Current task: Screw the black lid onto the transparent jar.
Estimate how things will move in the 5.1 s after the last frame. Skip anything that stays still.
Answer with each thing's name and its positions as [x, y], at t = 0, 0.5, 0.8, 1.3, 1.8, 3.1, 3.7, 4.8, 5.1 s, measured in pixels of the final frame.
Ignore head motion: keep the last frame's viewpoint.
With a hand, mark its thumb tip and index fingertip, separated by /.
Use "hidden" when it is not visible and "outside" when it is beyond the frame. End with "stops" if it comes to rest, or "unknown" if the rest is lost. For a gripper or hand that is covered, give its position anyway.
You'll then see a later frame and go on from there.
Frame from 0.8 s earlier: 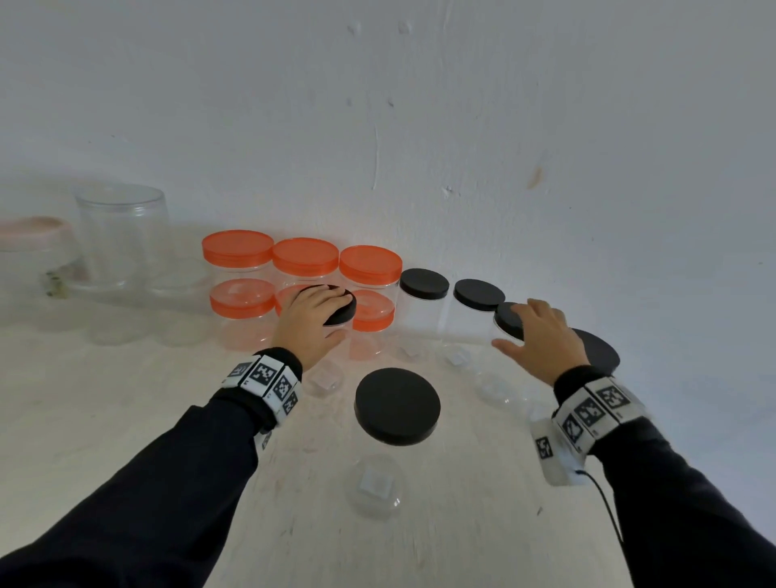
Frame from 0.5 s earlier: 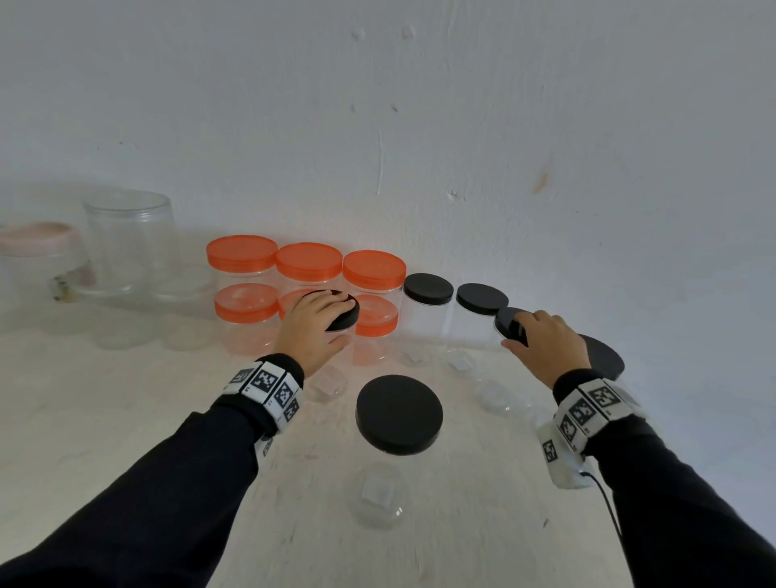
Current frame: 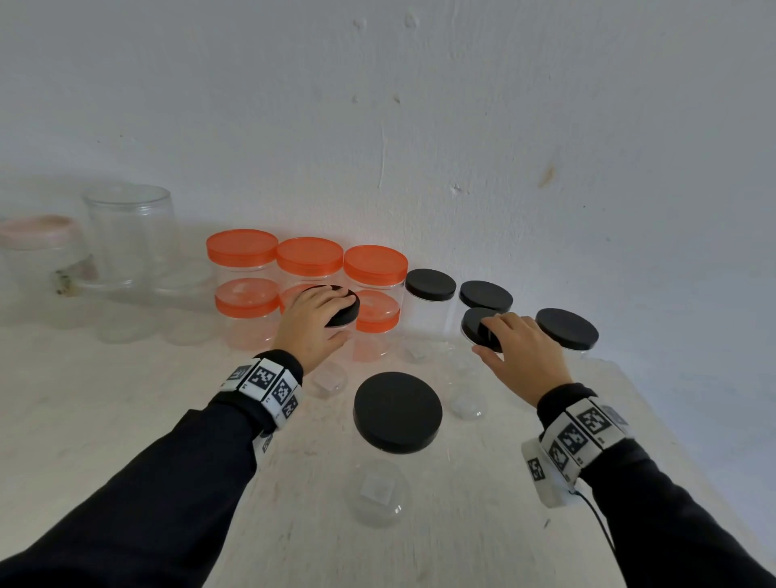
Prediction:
transparent jar with black lid: [478, 364] [436, 366] stops
transparent jar with black lid: [553, 360] [553, 360] [553, 360] [553, 360] [553, 360] [528, 331] [517, 324] stops
right hand: [475, 342]/[483, 322] [436, 357]/[436, 327] [474, 308]/[479, 289] [464, 305]/[476, 285] [462, 303]/[472, 283] [519, 333]/[536, 299] [511, 324]/[531, 292] [468, 309]/[463, 287] [431, 362]/[414, 319]

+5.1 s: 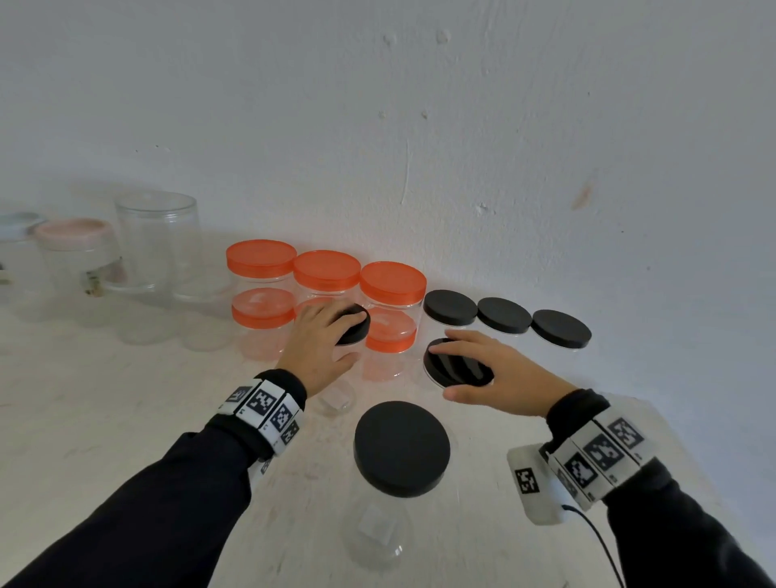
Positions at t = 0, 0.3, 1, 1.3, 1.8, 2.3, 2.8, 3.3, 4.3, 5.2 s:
transparent jar with black lid: [338, 363] [347, 361] [386, 367] [388, 368] [386, 368] [390, 371] [407, 373] [424, 376] [440, 375] [441, 376]
transparent jar with black lid: [447, 398] [452, 398] [538, 399] [549, 399] [549, 399] [549, 399] [549, 399] [549, 399] [549, 399] [559, 397]
transparent jar with black lid: [392, 486] [392, 486] [392, 486] [392, 486] [389, 493] [462, 412] [484, 385] [489, 382] [496, 382] [499, 382]
left hand: [362, 354]/[361, 319] [363, 352]/[370, 310] [393, 362]/[410, 322] [391, 362]/[406, 323] [391, 363]/[406, 324] [397, 366]/[413, 324] [415, 368]/[432, 326] [432, 369]/[450, 329] [450, 369]/[466, 329] [452, 369]/[467, 329]
right hand: [443, 392]/[428, 344] [448, 393]/[439, 339] [525, 378]/[546, 334] [409, 436]/[403, 374] [366, 514]/[354, 424] [448, 410]/[450, 350] [475, 376]/[478, 326] [482, 374]/[484, 325] [505, 401]/[501, 345] [558, 395]/[567, 351]

